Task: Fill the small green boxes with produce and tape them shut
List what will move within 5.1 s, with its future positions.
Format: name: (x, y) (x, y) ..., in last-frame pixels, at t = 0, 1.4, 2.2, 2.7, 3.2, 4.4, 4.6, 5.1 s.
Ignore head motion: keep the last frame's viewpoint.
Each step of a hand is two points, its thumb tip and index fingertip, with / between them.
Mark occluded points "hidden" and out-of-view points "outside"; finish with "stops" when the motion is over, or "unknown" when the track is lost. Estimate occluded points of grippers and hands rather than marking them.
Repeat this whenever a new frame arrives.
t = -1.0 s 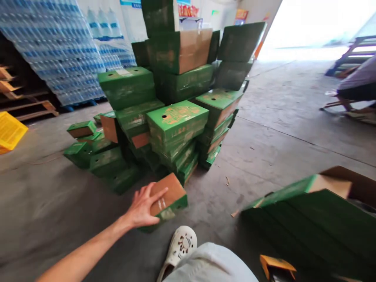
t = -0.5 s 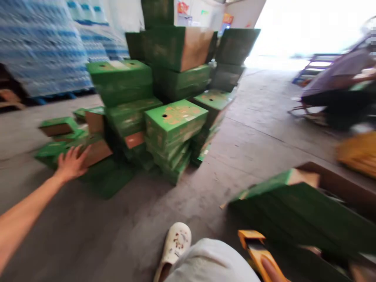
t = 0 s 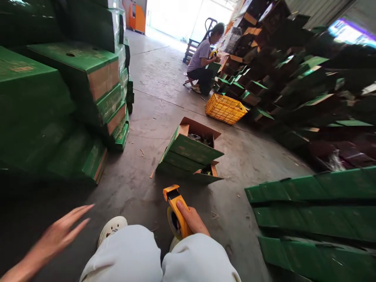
yellow tape dispenser: (176, 211) (194, 212) (178, 200) (179, 201) (182, 199) (172, 189) (171, 190) (172, 204)
small green produce box: (194, 143) (165, 193) (154, 203) stops
left hand: (106, 207)/(112, 195) (153, 204)/(152, 207) (142, 203)/(139, 190) (148, 184)/(143, 187) (147, 198)/(140, 189) (150, 210)/(151, 191) (149, 220)/(152, 190) (148, 216)/(152, 192)
right hand: (177, 199)/(175, 216) (192, 208)/(191, 215) (170, 207)/(179, 206) (169, 207)/(178, 206) (176, 204)/(182, 205) (165, 201)/(172, 194) (164, 199)/(170, 194) (173, 203)/(175, 209)

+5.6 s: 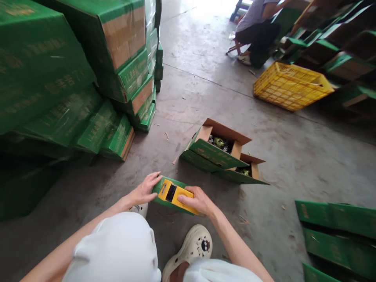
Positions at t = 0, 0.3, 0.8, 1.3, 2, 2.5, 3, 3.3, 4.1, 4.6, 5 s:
yellow tape dispenser: (177, 196) (176, 196) (171, 192) (177, 197) (176, 195) (178, 197) (200, 209) (201, 208) (215, 224) (208, 219) (198, 211)
small green produce box: (169, 193) (168, 192) (166, 193) (166, 193) (166, 193) (171, 194) (172, 196) (174, 196) (177, 200) (174, 200) (166, 189)
left hand: (159, 193)/(163, 177) (161, 184)/(165, 187) (160, 180)/(159, 183) (142, 177)/(141, 180) (153, 182)/(153, 179) (164, 207)/(166, 174) (164, 207)/(168, 177) (164, 207)/(169, 178) (174, 213)/(187, 191) (176, 217)/(192, 193) (165, 206)/(186, 188)
right hand: (178, 196)/(187, 201) (176, 195)/(184, 200) (172, 194)/(181, 199) (177, 196)/(188, 200) (173, 194)/(185, 199) (172, 194)/(183, 198) (200, 209)/(212, 214) (196, 206)/(207, 210) (211, 219)/(224, 229) (202, 214)/(213, 219) (195, 207)/(204, 214)

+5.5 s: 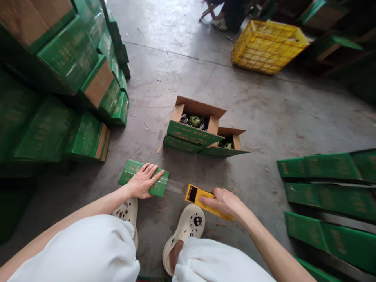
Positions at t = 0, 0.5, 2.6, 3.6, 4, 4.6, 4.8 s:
yellow tape dispenser: (206, 201) (186, 189) hidden (185, 190) (181, 188) (188, 198) (180, 191)
small green produce box: (145, 179) (145, 178) (158, 175) (158, 175) (156, 171) stops
left hand: (151, 195)/(163, 172) (144, 192)/(160, 170) (157, 170)/(153, 174) (150, 166)/(148, 158) (157, 187)/(157, 160) (153, 183)/(154, 158) (150, 181)/(152, 156)
right hand: (199, 198)/(211, 202) (181, 187)/(188, 186) unknown

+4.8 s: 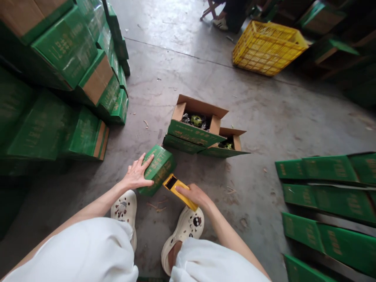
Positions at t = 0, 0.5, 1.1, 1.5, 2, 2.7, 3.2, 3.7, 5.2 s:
yellow tape dispenser: (180, 192) (160, 173) (169, 200) (185, 205) (165, 183) (177, 200) (164, 186) (185, 212) (177, 188)
small green produce box: (154, 170) (143, 158) (151, 176) (147, 169) (140, 162) (160, 184) (159, 181) (154, 180) (38, 197)
left hand: (150, 181)/(152, 155) (145, 176)/(142, 149) (154, 195)/(157, 169) (142, 176)/(143, 154) (136, 165)/(136, 150) (155, 194)/(154, 168) (154, 195)/(147, 164) (151, 188)/(146, 163) (36, 226)/(30, 201)
right hand: (177, 187)/(184, 196) (156, 169)/(161, 178) (167, 197)/(173, 206) (184, 203)/(189, 214) (161, 179)/(167, 187) (174, 195)/(181, 206) (161, 180)/(167, 191) (183, 209)/(189, 220) (170, 187)/(176, 200)

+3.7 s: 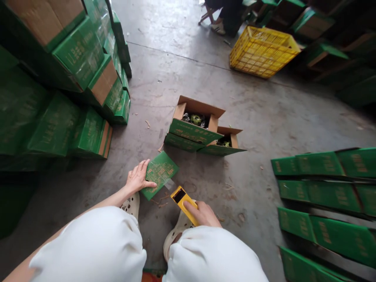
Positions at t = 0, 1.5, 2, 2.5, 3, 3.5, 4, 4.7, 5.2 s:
yellow tape dispenser: (186, 204) (181, 183) (182, 192) (192, 196) (203, 185) (191, 182) (195, 184) stops
small green produce box: (157, 175) (58, 190) (53, 194) (48, 198) (42, 203) stops
small green produce box: (196, 122) (196, 122) (197, 122) (229, 125) (166, 179) (166, 178) (170, 183) (170, 182) (169, 186)
plastic-wrapped green produce: (196, 120) (196, 120) (197, 120) (223, 128) (165, 177) (165, 175) (170, 182) (170, 184) (170, 188)
left hand: (154, 183)/(149, 159) (46, 218)/(40, 195) (171, 131)/(176, 116) (209, 138)/(196, 138) (146, 183)/(148, 182) (150, 173)/(154, 174) (164, 180)/(166, 172) (167, 177)/(167, 172) (169, 178)/(168, 176)
right hand: (185, 201)/(190, 212) (172, 181)/(178, 193) (181, 183)/(182, 195) (197, 186)/(194, 199) (201, 182)/(201, 188) (191, 177)/(189, 178) (183, 187)/(180, 182) (179, 186)/(180, 185) (178, 192)/(180, 199)

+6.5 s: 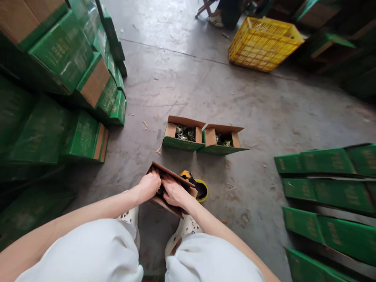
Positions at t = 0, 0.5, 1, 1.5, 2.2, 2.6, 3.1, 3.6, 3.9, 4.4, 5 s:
small green produce box: (169, 190) (168, 191) (167, 198) (168, 196) (165, 194) (164, 194) (162, 195) (158, 190) (160, 191) (163, 194) (169, 192)
plastic-wrapped green produce: (163, 189) (162, 188) (162, 193) (167, 194) (165, 193) (163, 197) (162, 198) hidden hidden hidden hidden
left hand: (155, 181)/(157, 176) (153, 178)/(155, 179) (154, 188)/(158, 181) (144, 170)/(147, 165) (162, 185)/(158, 169) (161, 178)/(158, 168) (156, 181)/(155, 169) (155, 180)/(155, 169) (152, 179)/(156, 167) (158, 205)/(165, 177) (159, 204)/(168, 179)
right hand: (166, 192)/(161, 182) (159, 191)/(162, 191) (155, 199)/(158, 196) (200, 204)/(197, 202) (179, 196)/(187, 182) (181, 196)/(181, 183) (175, 196)/(173, 183) (167, 196)/(167, 180) (167, 193)/(166, 178) (167, 195)/(169, 177) (193, 185)/(197, 185)

